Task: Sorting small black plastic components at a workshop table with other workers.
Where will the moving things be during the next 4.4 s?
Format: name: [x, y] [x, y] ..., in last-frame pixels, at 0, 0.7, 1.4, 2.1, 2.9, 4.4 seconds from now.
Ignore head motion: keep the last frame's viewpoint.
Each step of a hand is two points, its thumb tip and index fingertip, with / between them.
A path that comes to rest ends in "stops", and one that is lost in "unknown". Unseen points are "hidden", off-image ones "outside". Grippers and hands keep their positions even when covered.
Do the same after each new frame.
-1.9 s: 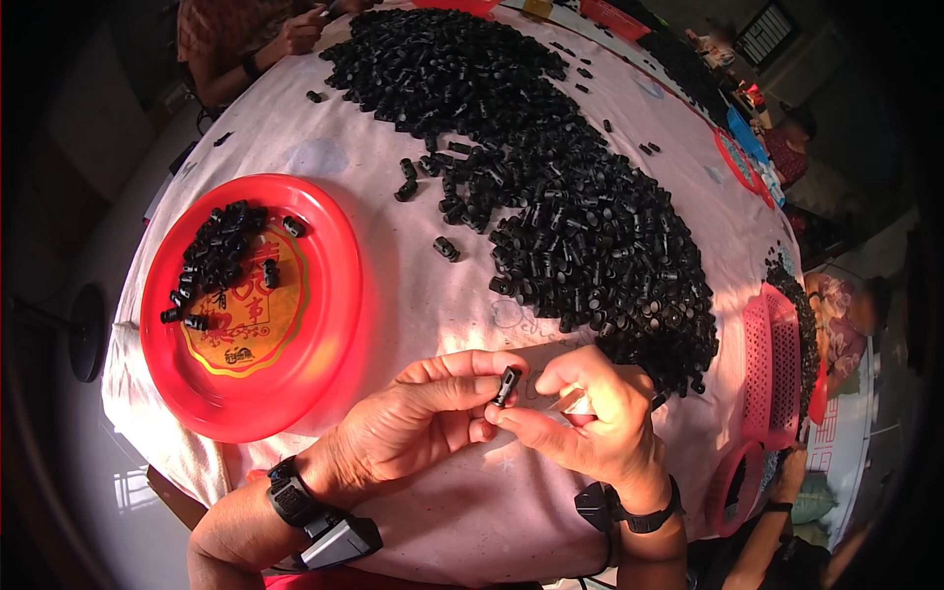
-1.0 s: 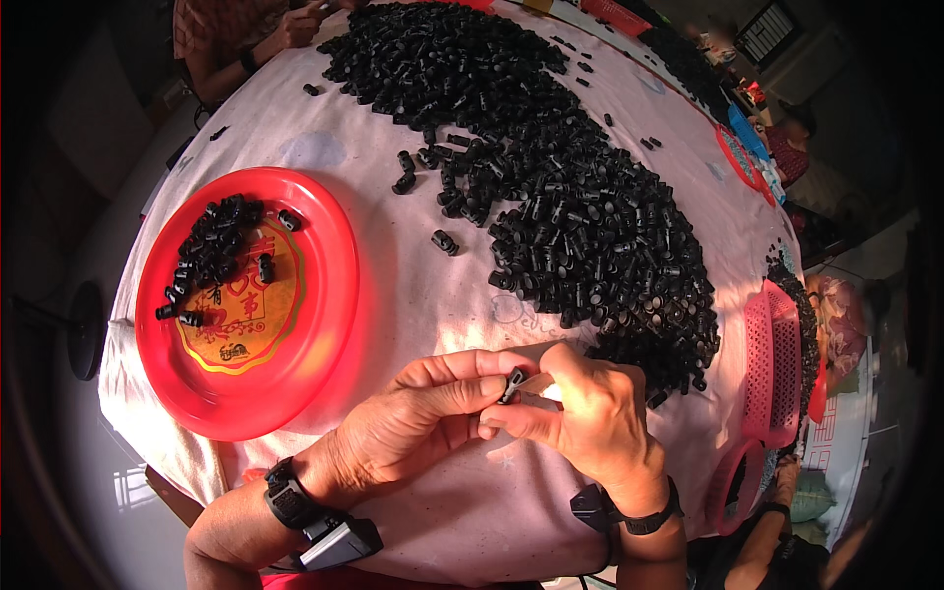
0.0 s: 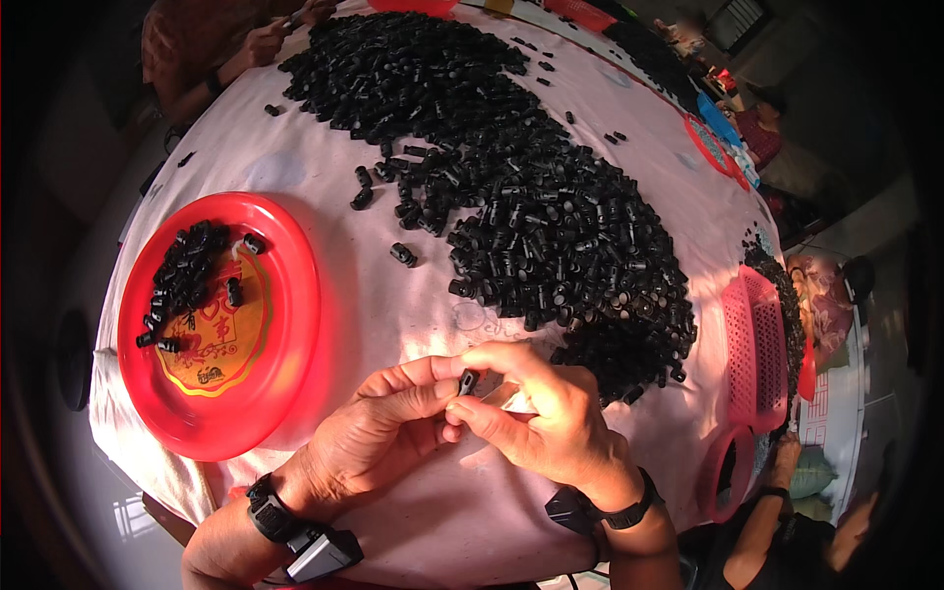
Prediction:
small black plastic cylinder: [468, 383] [472, 390] [222, 306] [281, 288] stops
small white-handled trimming blade: [501, 395] [528, 380] [572, 333] [563, 323] [562, 319] [537, 331]
left hand: [447, 381]/[478, 365] [454, 387]/[478, 373] [191, 318]/[213, 299] [380, 351]/[408, 332] [465, 369]/[487, 362] [463, 371]/[483, 368]
right hand: [460, 400]/[474, 372] [485, 371]/[488, 363] [545, 327]/[563, 333] [548, 326]/[569, 328] [548, 332]/[566, 315] [522, 340]/[529, 333]

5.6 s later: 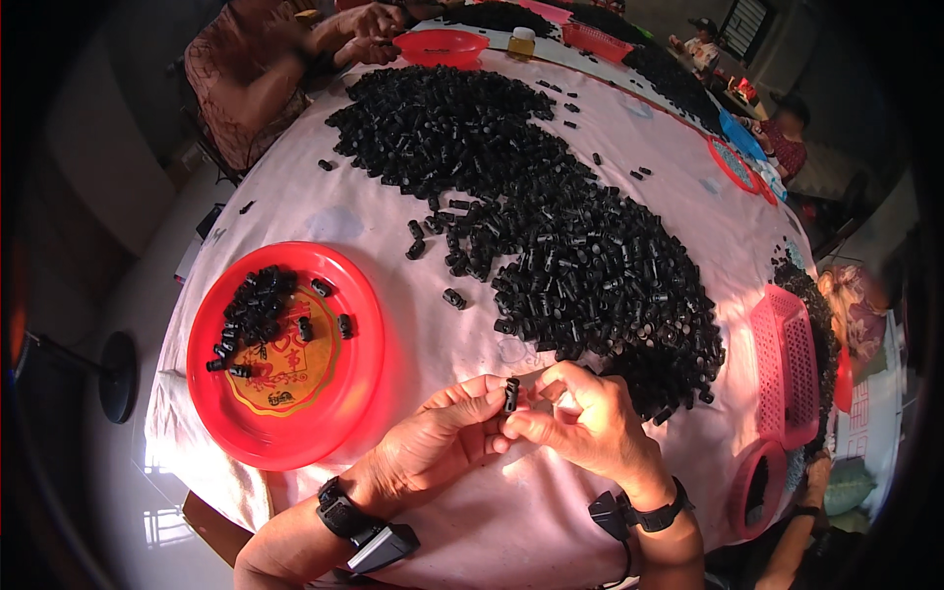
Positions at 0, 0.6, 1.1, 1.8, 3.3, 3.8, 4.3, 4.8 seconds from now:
small black plastic cylinder: [512, 394] [516, 402] [519, 401] [519, 404] [519, 415] stops
small white-handled trimming blade: [552, 397] [545, 403] [554, 407] [555, 410] [544, 416] stops
right hand: [520, 416]/[530, 386] [504, 427]/[528, 391] [518, 424]/[517, 374] [524, 423]/[516, 367] [499, 438]/[541, 413] stops

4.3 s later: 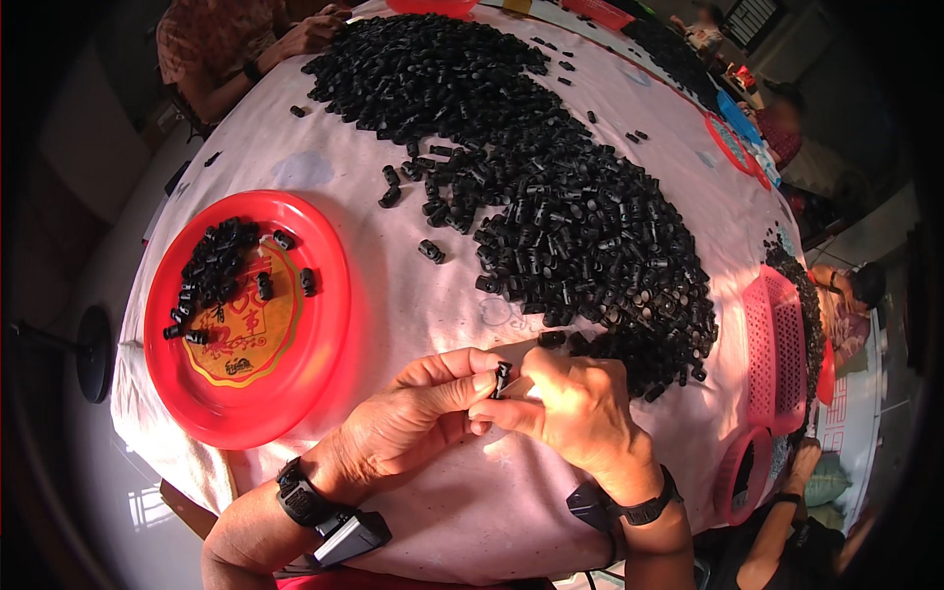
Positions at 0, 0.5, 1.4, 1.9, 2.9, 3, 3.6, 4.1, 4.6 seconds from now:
small black plastic cylinder: [500, 381] [500, 384] [485, 360] [497, 380] stops
left hand: [482, 374]/[508, 362] [482, 377]/[508, 369] [460, 352]/[485, 346] [479, 360]/[512, 357] [483, 372]/[516, 358] stops
right hand: [476, 410]/[521, 376] [476, 413]/[526, 380] [494, 378]/[501, 362] [473, 420]/[521, 382] [473, 412]/[536, 382] [472, 414]/[536, 382] [474, 414]/[535, 382] [473, 413]/[534, 383] [475, 413]/[525, 381]

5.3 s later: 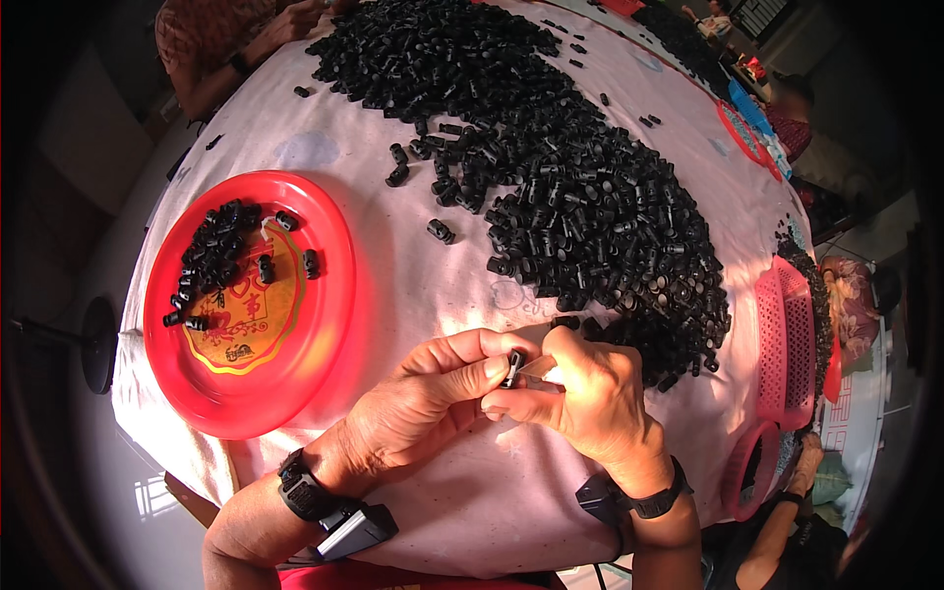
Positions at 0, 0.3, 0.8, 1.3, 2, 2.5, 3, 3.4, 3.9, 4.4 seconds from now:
small black plastic cylinder: [513, 369] [512, 369] [512, 365] [505, 366] [503, 356] [498, 356] [518, 358] [510, 368] stops
small white-handled trimming blade: [541, 369] [540, 369] [536, 366] [525, 379] [541, 372] [536, 409] [531, 446] [540, 370] stops
left hand: [496, 360]/[531, 348] [497, 361]/[532, 349] [495, 358]/[526, 348] [492, 361]/[515, 347] [482, 347]/[502, 337] [485, 350]/[509, 336] [487, 349]/[515, 334] [492, 353]/[529, 341] [494, 359]/[532, 342] [498, 359]/[529, 344]
right hand: [483, 405]/[550, 372] [483, 403]/[547, 373] [485, 397]/[545, 368] [481, 399]/[525, 361] [503, 376]/[518, 354] [501, 387]/[511, 344] [501, 397]/[519, 371] [481, 412]/[532, 368] [487, 399]/[529, 357] [487, 397]/[530, 360]

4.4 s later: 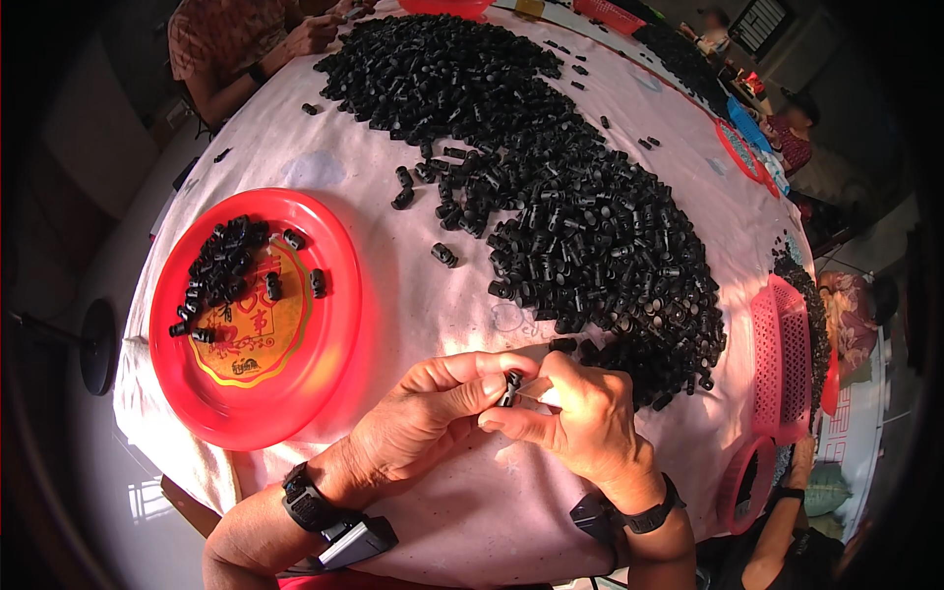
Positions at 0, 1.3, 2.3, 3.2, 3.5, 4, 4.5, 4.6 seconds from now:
small black plastic cylinder: [510, 389] [519, 398] [507, 392] [482, 410] [477, 409] [266, 298] [309, 305] [309, 305]
small black plastic cylinder: hidden hidden hidden hidden hidden hidden [636, 320] [602, 318]
small white-handled trimming blade: [538, 389] [576, 398] [534, 394] [534, 398] [519, 399] [650, 306] [654, 320] [626, 313]
left hand: [497, 379]/[527, 365] [499, 389]/[523, 383] [495, 390]/[518, 372] [494, 392]/[517, 377] [492, 391]/[514, 379] [237, 325]/[251, 292] [484, 376]/[487, 325] [507, 374]/[510, 334]
right hand: [486, 415]/[528, 380] [522, 399]/[519, 372] [478, 423]/[546, 399] [496, 402]/[495, 364] [493, 399]/[490, 369] [633, 310]/[649, 311] [636, 335]/[649, 343] [603, 331]/[615, 341]

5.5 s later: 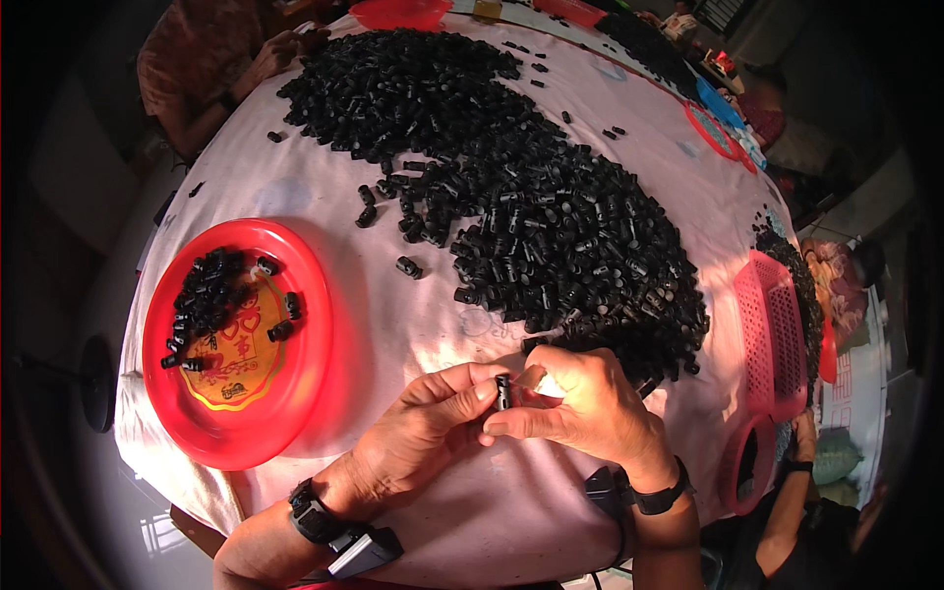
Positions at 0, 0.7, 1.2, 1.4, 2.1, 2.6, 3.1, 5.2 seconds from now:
small white-handled trimming blade: [534, 381] [496, 376] [487, 374] [489, 373] [485, 377] [480, 378] [511, 373] [509, 387]
left hand: [491, 379]/[518, 371] [467, 380]/[478, 370] [462, 372]/[473, 366] [457, 378]/[467, 373] [457, 381]/[467, 369] [456, 380]/[470, 372] [466, 378]/[473, 370] [482, 384]/[510, 379]
right hand: [496, 429]/[510, 371] [504, 391]/[506, 360] [494, 390]/[505, 378] [497, 389]/[510, 381] [496, 386]/[500, 377] [492, 388]/[496, 378] [494, 404]/[516, 370] [478, 417]/[523, 379]

